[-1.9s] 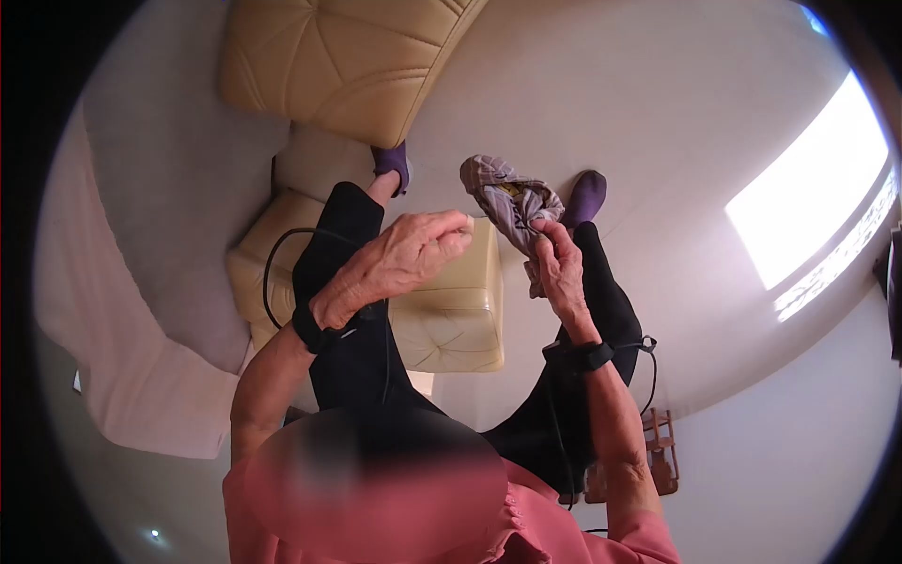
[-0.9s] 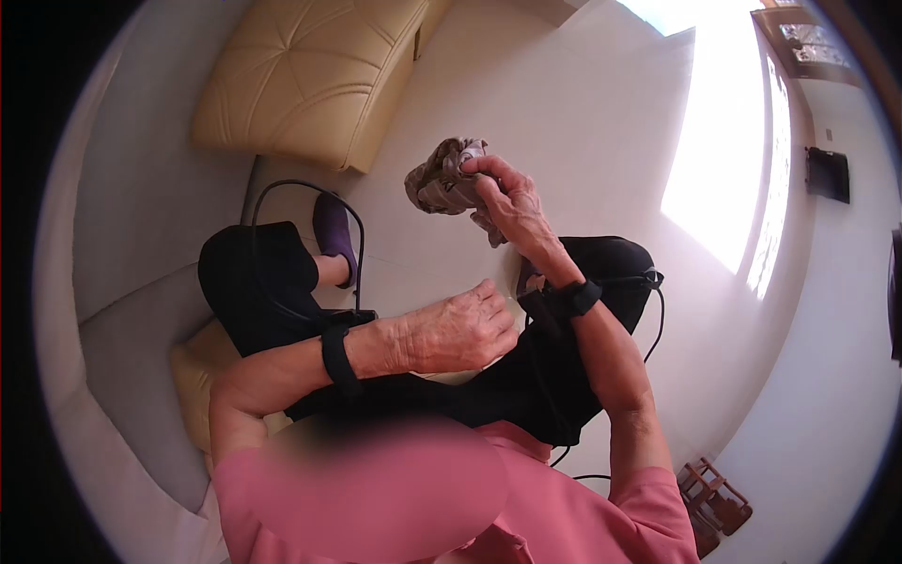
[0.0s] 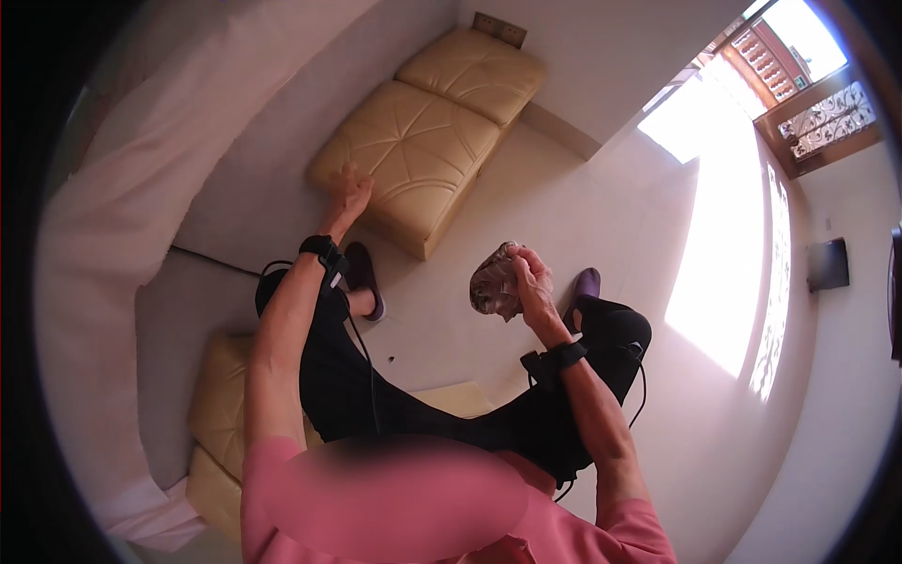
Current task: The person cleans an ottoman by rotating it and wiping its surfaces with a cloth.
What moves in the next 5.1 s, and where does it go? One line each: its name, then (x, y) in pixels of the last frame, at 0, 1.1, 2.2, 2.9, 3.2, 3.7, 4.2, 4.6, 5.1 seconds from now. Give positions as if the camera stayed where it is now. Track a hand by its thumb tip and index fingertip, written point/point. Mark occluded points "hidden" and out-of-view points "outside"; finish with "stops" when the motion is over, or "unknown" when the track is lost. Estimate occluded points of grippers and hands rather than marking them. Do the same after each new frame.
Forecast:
striped purple-grey cloth: (496, 282) (535, 270) (558, 202) (579, 150) (530, 148) (507, 233) (481, 128) (434, 157) (501, 238)
tan leather cube ottoman: (406, 162) (485, 240) (496, 215) (497, 237) stops
left hand: (366, 177)/(350, 166) (449, 271)/(444, 260) (438, 175)/(426, 167) (444, 172)/(445, 167) (440, 183)/(438, 178) (404, 205)/(402, 199) (398, 189)/(400, 184) (389, 200)/(389, 198) (424, 189)/(422, 192)
right hand: (516, 257)/(507, 251) (569, 276)/(582, 269) (567, 208)/(593, 184) (576, 144)/(584, 151) (518, 151)/(531, 142) (502, 248)/(508, 227) (481, 127)/(495, 127) (422, 164)/(423, 150) (479, 272)/(476, 253)

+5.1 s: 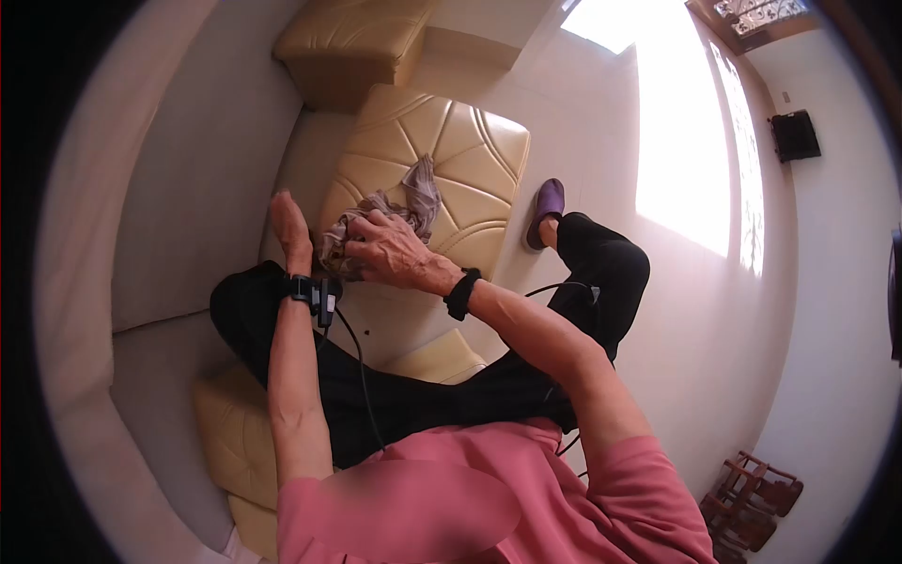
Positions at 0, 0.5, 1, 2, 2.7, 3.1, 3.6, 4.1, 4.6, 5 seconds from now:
striped purple-grey cloth: (378, 223) (536, 160) (549, 98) (542, 155) (336, 87) (276, 149) (272, 243) (391, 236) (377, 172) (347, 108)
left hand: (289, 194)/(293, 196) (457, 142)/(449, 114) (464, 132)/(446, 105) (436, 150)/(416, 123) (339, 154)/(319, 135) (292, 192)/(280, 181) (219, 222)/(227, 220) (303, 193)/(303, 198) (312, 178)/(313, 192) (293, 181)/(298, 190)
right hand: (365, 274)/(352, 254) (540, 172)/(544, 153) (553, 91)/(567, 98) (548, 143)/(551, 157) (330, 76)/(340, 74) (266, 157)/(276, 153) (261, 290)/(261, 286) (410, 271)/(408, 260) (377, 188)/(380, 175) (337, 94)/(352, 92)

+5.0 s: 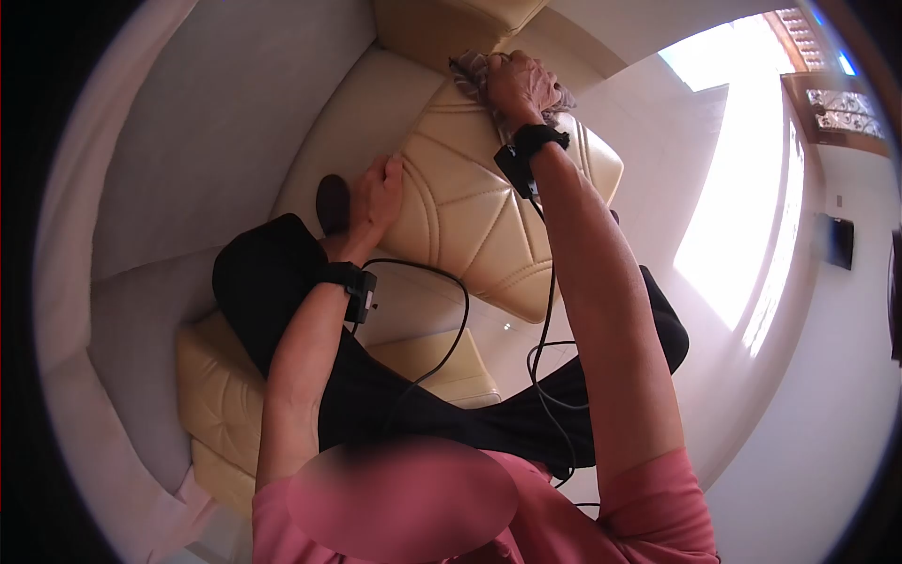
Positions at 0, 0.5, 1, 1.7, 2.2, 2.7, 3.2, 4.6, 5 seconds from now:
striped purple-grey cloth: (493, 82) (459, 243) (542, 130) (601, 206) (497, 311) (528, 184) (448, 121) (606, 273) (659, 261)
tan leather cube ottoman: (500, 197) (500, 197) (500, 197) (500, 197) (500, 197) (500, 197) (500, 197) (515, 173) (513, 171)
left hand: (394, 156)/(392, 167) (376, 180)/(383, 185) (453, 172)/(428, 151) (440, 187)/(409, 168) (441, 207)/(413, 189) (406, 189)/(381, 179) (362, 178)/(365, 177) (488, 170)/(467, 170) (479, 206)/(470, 207)
right hand: (490, 59)/(505, 63) (444, 294)/(444, 267) (538, 122)/(545, 103) (618, 206)/(626, 209) (489, 324)/(500, 308) (551, 154)/(568, 143) (420, 91)/(445, 76) (633, 272)/(638, 258) (691, 260)/(699, 230)

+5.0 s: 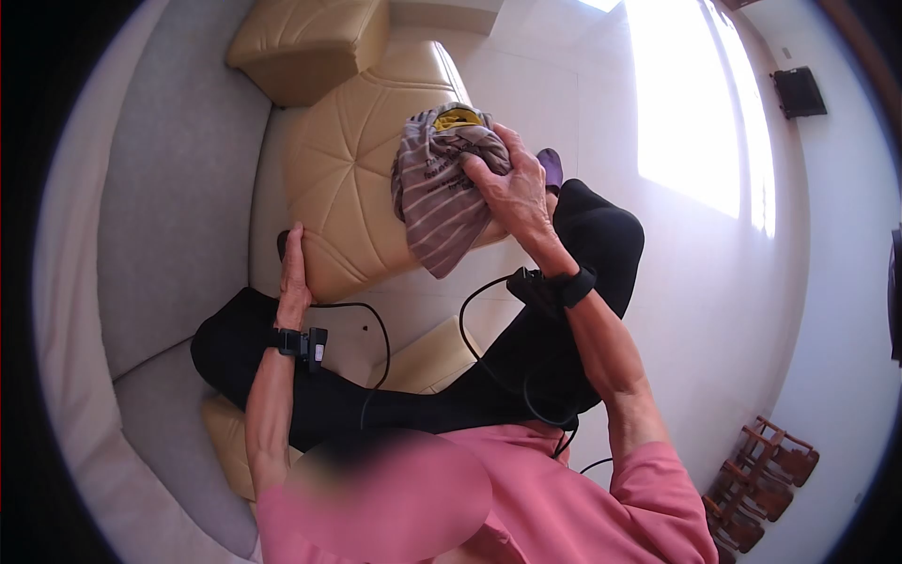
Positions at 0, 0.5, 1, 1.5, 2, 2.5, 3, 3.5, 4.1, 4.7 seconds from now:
striped purple-grey cloth: (444, 180) (292, 166) (357, 151) (303, 171) (344, 174) (325, 183) (361, 249) (355, 201) (321, 125) (406, 147)
tan leather cube ottoman: (388, 172) (376, 174) (362, 193) (376, 182) (380, 202) (380, 202) (380, 202) (380, 202) (380, 202) (389, 218)
left hand: (294, 222)/(313, 223) (250, 183)/(249, 169) (241, 220)/(243, 206) (258, 192)/(271, 200) (285, 266)/(291, 265) (263, 233)/(266, 237) (282, 208)/(286, 214) (270, 230)/(274, 237) (262, 217)/(262, 223) (262, 217)/(277, 221)
right hand: (470, 158)/(488, 125) (283, 142)/(308, 105) (371, 137)/(389, 121) (303, 178)/(311, 148) (337, 157)/(345, 141) (327, 178)/(343, 163) (377, 251)/(372, 224) (355, 202)/(366, 183) (306, 105)/(323, 91) (405, 112)/(435, 118)

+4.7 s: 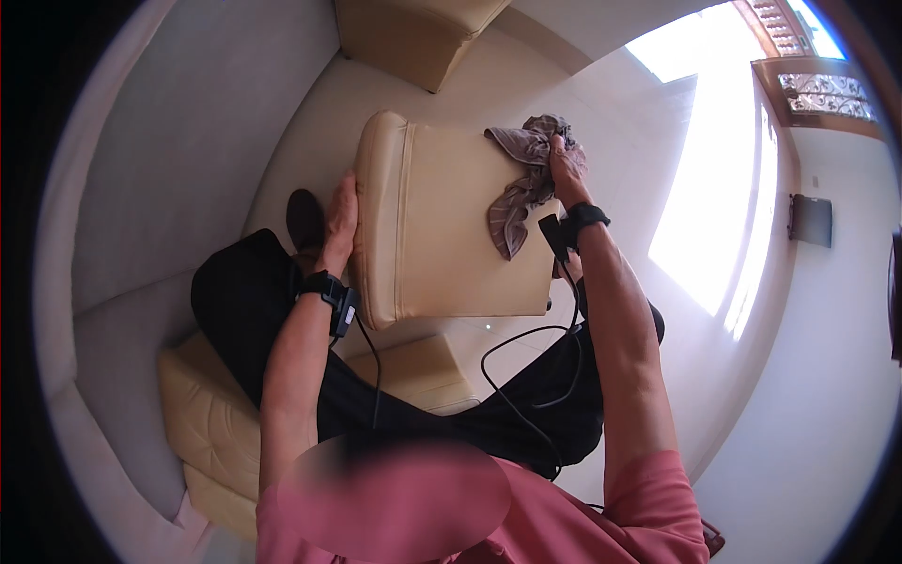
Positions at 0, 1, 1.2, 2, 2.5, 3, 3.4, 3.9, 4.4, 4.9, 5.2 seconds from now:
striped purple-grey cloth: (533, 166) (594, 224) (605, 252) (565, 233) (471, 221) (555, 152) (524, 129) (437, 178) (465, 84) (495, 149) (487, 207)
tan leather cube ottoman: (454, 219) (472, 197) (482, 207) (459, 173) stops
left hand: (349, 175)/(357, 183) (360, 162)/(371, 176) (396, 165)/(399, 172) (404, 190)/(375, 187) (407, 196)/(374, 189) (392, 177)/(366, 175) (402, 170)/(376, 165) (390, 172)/(370, 170) (393, 163)/(373, 160) (403, 193)/(381, 188) (413, 177)/(392, 173)
right hand: (554, 135)/(568, 151) (634, 220)/(628, 209) (647, 247)/(640, 234) (585, 223)/(589, 222) (461, 226)/(482, 215) (570, 139)/(594, 134) (525, 121)/(540, 109) (428, 186)/(430, 153) (475, 65)/(485, 53) (489, 147)/(506, 129) (480, 225)/(486, 194)

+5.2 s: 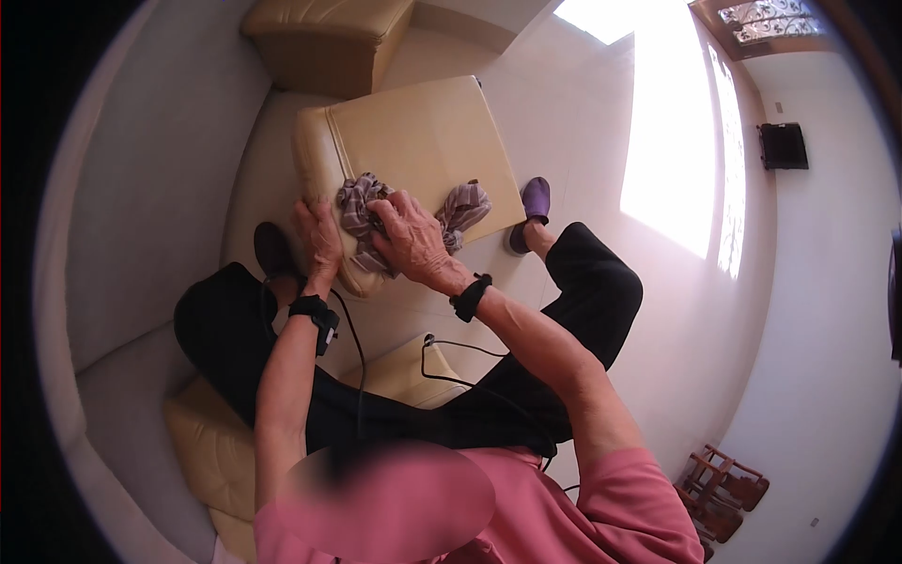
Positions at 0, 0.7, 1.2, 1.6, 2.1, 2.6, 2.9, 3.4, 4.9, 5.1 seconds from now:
striped purple-grey cloth: (383, 214) (465, 186) (396, 110) (334, 220) (382, 265) (501, 198) (475, 165) (475, 152) (503, 275) (494, 211)
tan leather cube ottoman: (406, 172) (406, 172) (406, 172) (406, 172) (406, 172) (415, 223) (403, 206) (388, 188) (414, 189) (411, 191)
left hand: (324, 198)/(313, 197) (300, 212)/(288, 211) (308, 194)/(295, 193) (294, 215)/(279, 212) (297, 220)/(281, 217) (305, 200)/(312, 212) (300, 173)/(316, 174) (262, 160)/(284, 151) (333, 248)/(312, 233) (336, 263)/(312, 246)
right hand: (382, 232)/(379, 203) (473, 177)/(490, 165) (384, 96)/(400, 79) (328, 236)/(328, 211) (390, 260)/(386, 239) (510, 179)/(513, 185) (482, 144)/(483, 152) (486, 140)/(481, 137) (522, 270)/(530, 246) (528, 200)/(541, 168)

